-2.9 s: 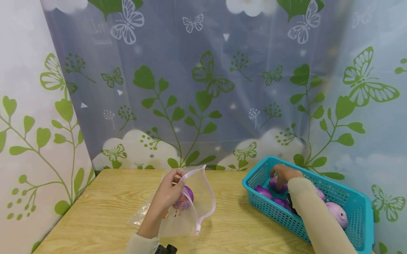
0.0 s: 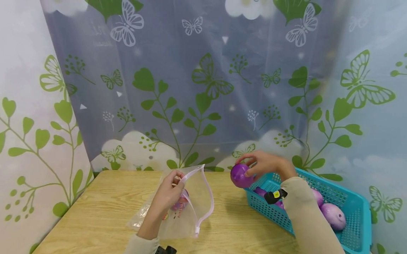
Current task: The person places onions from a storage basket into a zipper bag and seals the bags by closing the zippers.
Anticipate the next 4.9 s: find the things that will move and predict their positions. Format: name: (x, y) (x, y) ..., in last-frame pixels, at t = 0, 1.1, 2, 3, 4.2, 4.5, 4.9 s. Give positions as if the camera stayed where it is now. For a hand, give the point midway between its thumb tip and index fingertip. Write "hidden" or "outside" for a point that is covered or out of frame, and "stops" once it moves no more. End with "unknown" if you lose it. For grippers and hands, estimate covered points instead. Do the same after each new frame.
purple onion: (242, 176) (209, 190) (194, 199) (182, 207) (178, 210) stops
left hand: (186, 179) (185, 179) (185, 177) (183, 173) stops
right hand: (238, 169) (209, 181) (192, 192) (190, 196) (197, 187) (209, 179) (229, 175)

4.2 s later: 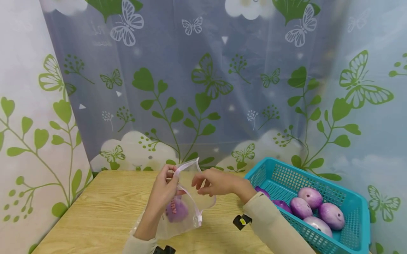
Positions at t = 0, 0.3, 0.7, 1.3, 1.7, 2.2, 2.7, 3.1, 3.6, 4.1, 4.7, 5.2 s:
right hand: (197, 187) (209, 179) (228, 175) (249, 178) (255, 184) (257, 189) (254, 189) (255, 185) (256, 188) (254, 189) (255, 185) (254, 184)

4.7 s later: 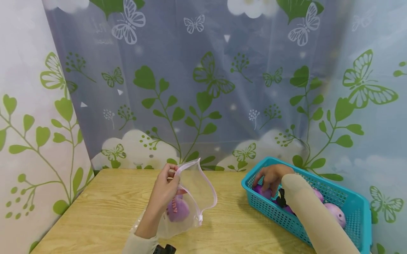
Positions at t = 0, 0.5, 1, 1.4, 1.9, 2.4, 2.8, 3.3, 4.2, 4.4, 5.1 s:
purple onion: (262, 193) (263, 191) (263, 192) (263, 191) (264, 191) (267, 186) (263, 178) (250, 173) (225, 179) (220, 180) (206, 181)
right hand: (256, 185) (256, 183) (255, 183) (256, 185) (256, 184) (261, 178) (256, 171) (244, 167) (221, 174) (217, 175) (203, 175)

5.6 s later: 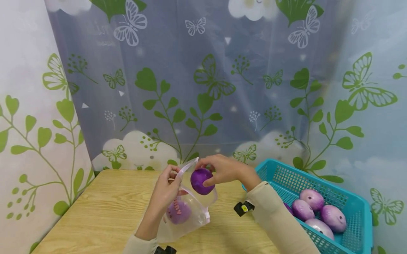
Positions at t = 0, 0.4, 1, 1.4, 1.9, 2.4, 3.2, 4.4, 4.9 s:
purple onion: (202, 181) (202, 180) (199, 182) (197, 182) (196, 182) (192, 194) (188, 193) stops
right hand: (199, 175) (199, 176) (196, 177) (195, 178) (193, 178) (196, 178) (227, 175) (289, 211) (285, 206)

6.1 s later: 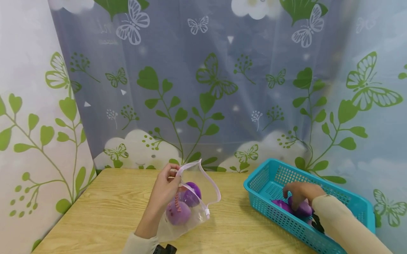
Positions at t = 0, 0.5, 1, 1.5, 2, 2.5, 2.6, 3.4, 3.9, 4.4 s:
purple and white onion: (301, 207) (301, 207) (299, 207) (299, 205) (298, 196) (295, 189) (294, 186) (269, 175) (250, 173) (236, 175)
right hand: (285, 199) (284, 199) (286, 199) (286, 199) (289, 190) (287, 183) (285, 180) (261, 170) (245, 169) (231, 171)

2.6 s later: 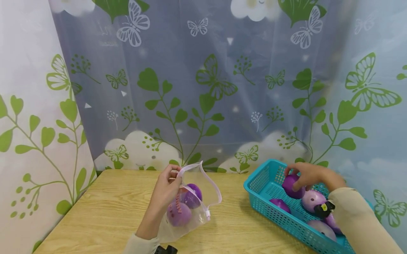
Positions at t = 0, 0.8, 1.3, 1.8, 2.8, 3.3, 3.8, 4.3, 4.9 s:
purple and white onion: (294, 186) (268, 176) (250, 173) (236, 175) (222, 180) (217, 179) (212, 179) (206, 180) (200, 183)
right hand: (285, 180) (261, 171) (245, 169) (231, 171) (219, 176) (213, 174) (209, 174) (203, 175) (198, 179)

